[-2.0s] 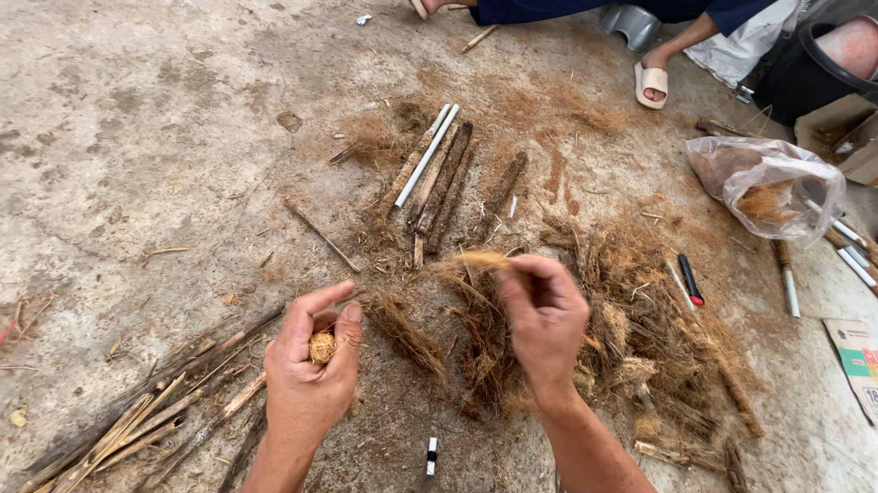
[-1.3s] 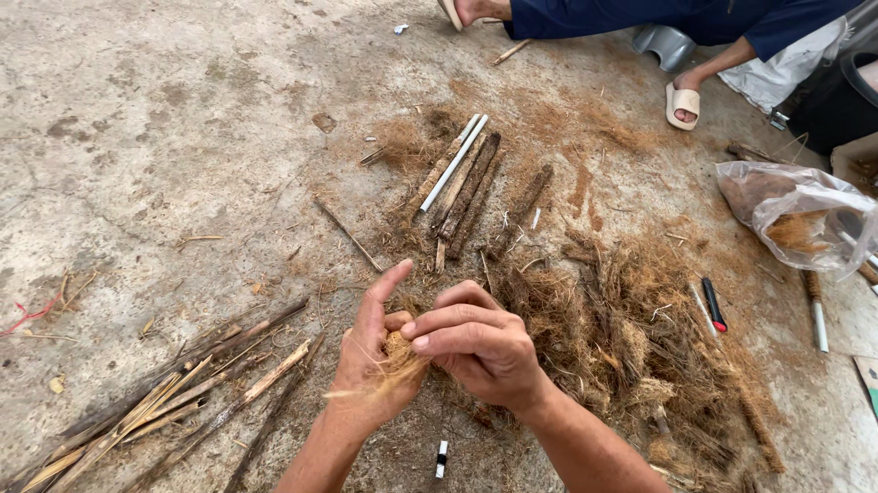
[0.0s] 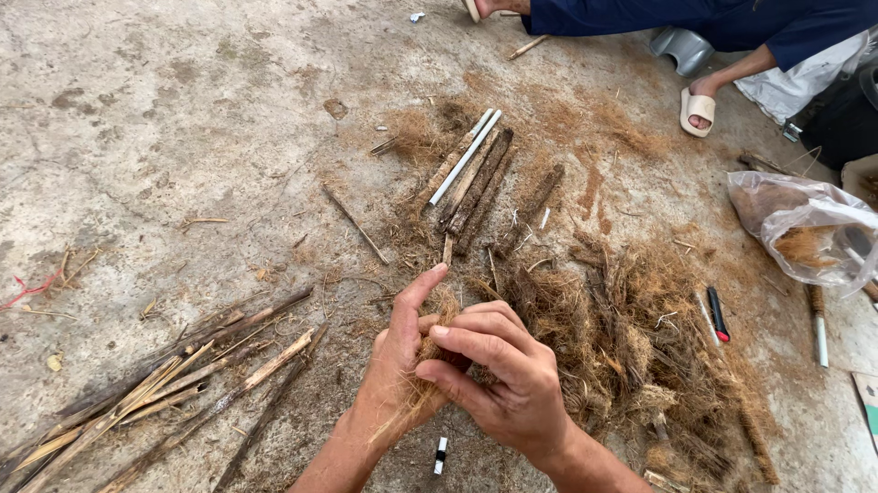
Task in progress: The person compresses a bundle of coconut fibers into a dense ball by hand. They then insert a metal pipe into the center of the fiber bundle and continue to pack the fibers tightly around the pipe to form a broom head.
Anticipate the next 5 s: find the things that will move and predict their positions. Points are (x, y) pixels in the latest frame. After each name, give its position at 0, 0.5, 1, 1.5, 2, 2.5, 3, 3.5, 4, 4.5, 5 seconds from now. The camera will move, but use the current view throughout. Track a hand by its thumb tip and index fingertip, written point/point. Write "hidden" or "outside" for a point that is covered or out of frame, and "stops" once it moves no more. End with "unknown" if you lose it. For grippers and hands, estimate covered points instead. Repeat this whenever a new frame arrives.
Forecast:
long pipe wrapped in coconut fiber: (429, 356) (420, 353) (423, 352) (431, 360) (417, 368) (430, 363) (422, 373) (427, 359) (441, 356) (428, 346) (424, 348)
small tuft of coconut fiber: (418, 383) (412, 382) (413, 365) (433, 360) hidden hidden hidden hidden hidden hidden hidden
left hand: (470, 356)/(434, 268) (454, 360)/(409, 263) (445, 379)/(403, 274) (416, 366)/(424, 298) (422, 381)/(432, 320) (440, 380)/(442, 338) (443, 385)/(450, 340) (441, 382)/(448, 329) (448, 376)/(457, 329) (440, 366)/(450, 324) (408, 362)/(428, 327)
right hand: (424, 379)/(433, 341) (415, 379)/(422, 352) (416, 377)/(424, 343) (417, 380)/(433, 335) (419, 392)/(425, 364) (459, 372)/(441, 361) (434, 386)/(427, 363) (432, 386)/(432, 366) (513, 272)/(450, 223) (377, 319)/(351, 217) (296, 374)/(299, 263)

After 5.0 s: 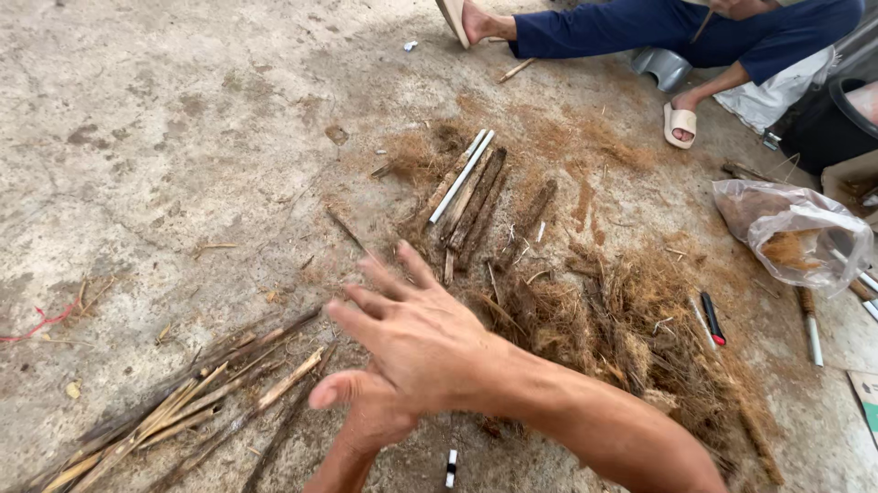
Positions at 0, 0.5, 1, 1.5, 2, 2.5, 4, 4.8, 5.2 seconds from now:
long pipe wrapped in coconut fiber: (434, 360) (430, 361) (429, 365) (436, 363) (437, 361) (432, 373) (415, 396) (409, 399) (410, 387)
left hand: (421, 373)/(437, 340) (443, 372)/(446, 338) (437, 371)/(429, 350) (417, 407)/(412, 350) (429, 386)/(419, 337) (453, 383)/(432, 343) (456, 381)/(453, 380) (446, 391)/(443, 399) (446, 373)/(439, 401)
right hand: (326, 383)/(319, 281) (432, 306)/(378, 306) (432, 364)/(413, 371) (398, 362)/(406, 372) (409, 354)/(399, 338) (412, 355)/(404, 321) (393, 376)/(383, 400) (370, 416)/(385, 406) (375, 387)/(374, 405)

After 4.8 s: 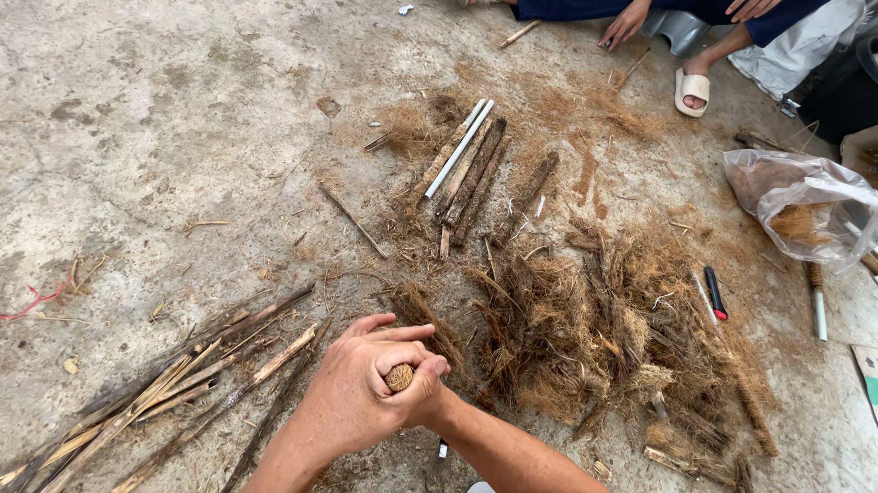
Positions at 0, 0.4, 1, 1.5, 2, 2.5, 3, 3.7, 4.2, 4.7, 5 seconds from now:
long pipe wrapped in coconut fiber: (399, 377) (401, 364) (399, 365) (393, 361) (391, 362) (385, 369) (387, 362) (380, 358) (348, 352) (352, 347) (358, 352)
short white tube spool with black thread: (443, 449) (443, 449) (443, 449) (443, 449) (443, 449) (443, 449) (443, 449) (443, 449) (444, 442) (430, 377) (430, 359)
left hand: (435, 369)/(433, 377) (436, 351)/(429, 379) (440, 358)/(447, 371) (430, 346)/(415, 379) (428, 352)/(417, 373) (432, 371)/(417, 370) (427, 356)/(426, 352) (419, 356)/(417, 360) (387, 327)/(369, 367) (389, 327)/(376, 365) (400, 334)/(408, 344)
right hand: (361, 393)/(377, 383) (367, 363)/(368, 381) (371, 378)/(371, 379) (355, 376)/(364, 379) (445, 360)/(419, 336) (406, 392)/(376, 365) (399, 389)/(370, 361) (390, 390)/(361, 353) (433, 430)/(450, 429) (435, 390)/(435, 378) (448, 373)/(433, 353)

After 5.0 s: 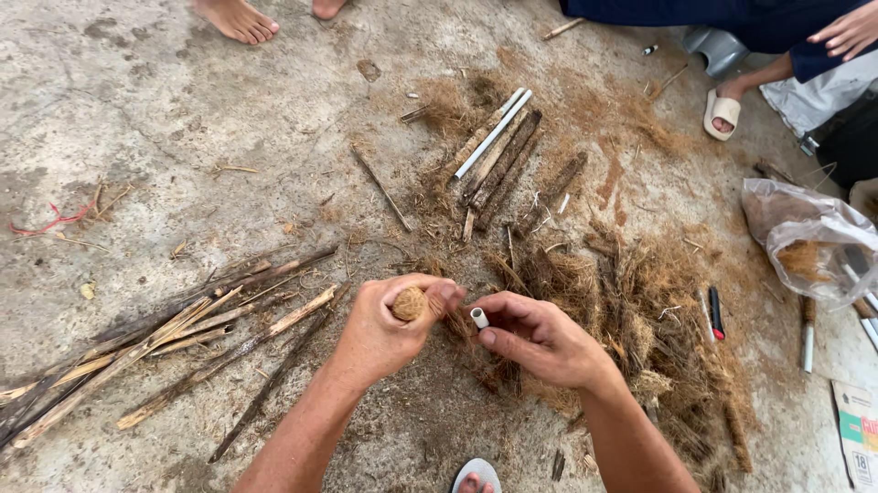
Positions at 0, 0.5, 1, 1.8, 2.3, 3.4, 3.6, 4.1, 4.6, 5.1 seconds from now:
long pipe wrapped in coconut fiber: (407, 304) (419, 318) (432, 320) (452, 302) (465, 298) (462, 267) (357, 300) (174, 284) (182, 316) (211, 327)
short white tube spool with black thread: (480, 319) (496, 270) (573, 205) (748, 140) (771, 156) (719, 398) (724, 433) (509, 468) (469, 222) (430, 273)
left hand: (453, 292)/(454, 304) (465, 318)/(477, 287) (477, 323)/(484, 317) (495, 304)/(467, 330) (498, 296)/(476, 324) (483, 272)/(476, 288) (479, 259)/(475, 269) (358, 256)/(362, 280) (363, 313)/(356, 334) (374, 314)/(364, 335)
right hand: (485, 338)/(471, 318) (498, 293)/(485, 272) (573, 220)/(557, 198) (768, 144)/(725, 129) (776, 192)/(733, 165) (680, 380)/(715, 379) (694, 407)/(695, 360) (493, 428)/(481, 413) (422, 222)/(427, 220) (397, 281)/(404, 291)

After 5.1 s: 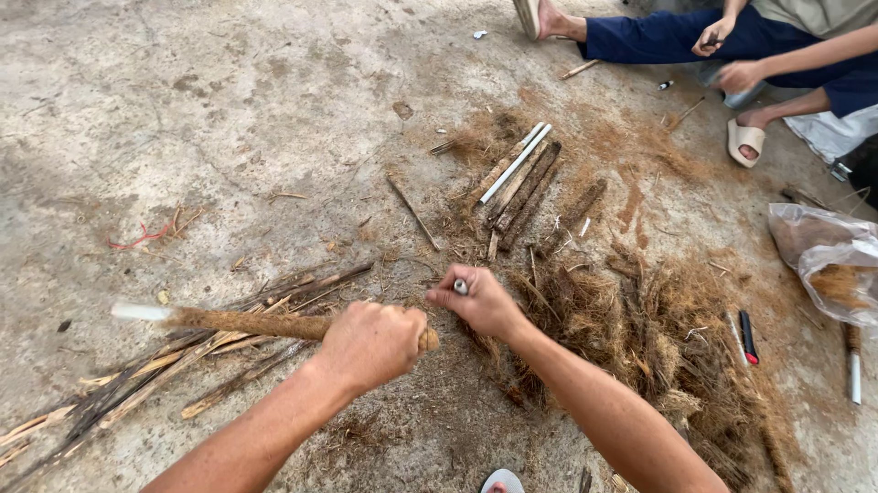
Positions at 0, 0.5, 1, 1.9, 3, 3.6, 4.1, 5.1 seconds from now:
long pipe wrapped in coconut fiber: (274, 325) (202, 346) (182, 331) (216, 361) (248, 358) (287, 410) (349, 278) (243, 358)
short white tube spool with black thread: (461, 286) (435, 363) (444, 360) (437, 361) (451, 321) (444, 340) (398, 403) (477, 277)
left hand: (411, 320)/(401, 340) (342, 281)/(336, 293) (356, 304)/(347, 327) (369, 316)/(365, 330) (394, 350)/(386, 366) (387, 310)/(371, 335) (347, 288)/(341, 309) (404, 334)/(398, 349)
right hand: (431, 293)/(437, 302) (402, 356)/(388, 350) (433, 320)/(411, 316) (402, 361)/(402, 375) (423, 340)/(438, 332) (412, 345)/(433, 359) (380, 402)/(399, 399) (434, 296)/(483, 299)

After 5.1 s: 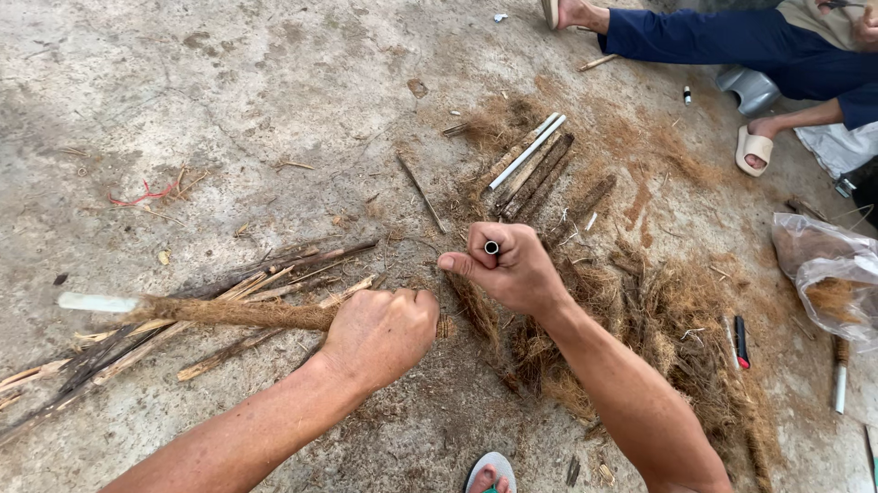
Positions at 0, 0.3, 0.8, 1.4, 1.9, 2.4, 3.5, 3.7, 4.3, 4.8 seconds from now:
long pipe wrapped in coconut fiber: (254, 314) (409, 278) (363, 246) (197, 311) (253, 294) (391, 249) (413, 265) (415, 271) (404, 245) (389, 236)
short white tube spool with black thread: (491, 248) (464, 281) (429, 372) (467, 300) (503, 233) (479, 253) (470, 280) (476, 286) (496, 334) (458, 345)
left hand: (414, 301)/(407, 316) (411, 287)/(400, 304) (369, 258)/(357, 263) (378, 279)/(372, 291) (412, 296)/(405, 312) (409, 264)/(399, 274) (427, 281)/(412, 264) (427, 296)/(426, 284) (418, 266)/(405, 290) (398, 251)/(382, 274)
right hand: (447, 264)/(495, 270) (432, 288)/(461, 306) (402, 361)/(439, 380) (415, 306)/(451, 325) (455, 241)/(505, 255) (441, 256)/(478, 276) (418, 272)/(406, 252) (426, 273)/(415, 251) (456, 305)/(470, 329) (424, 313)/(455, 346)

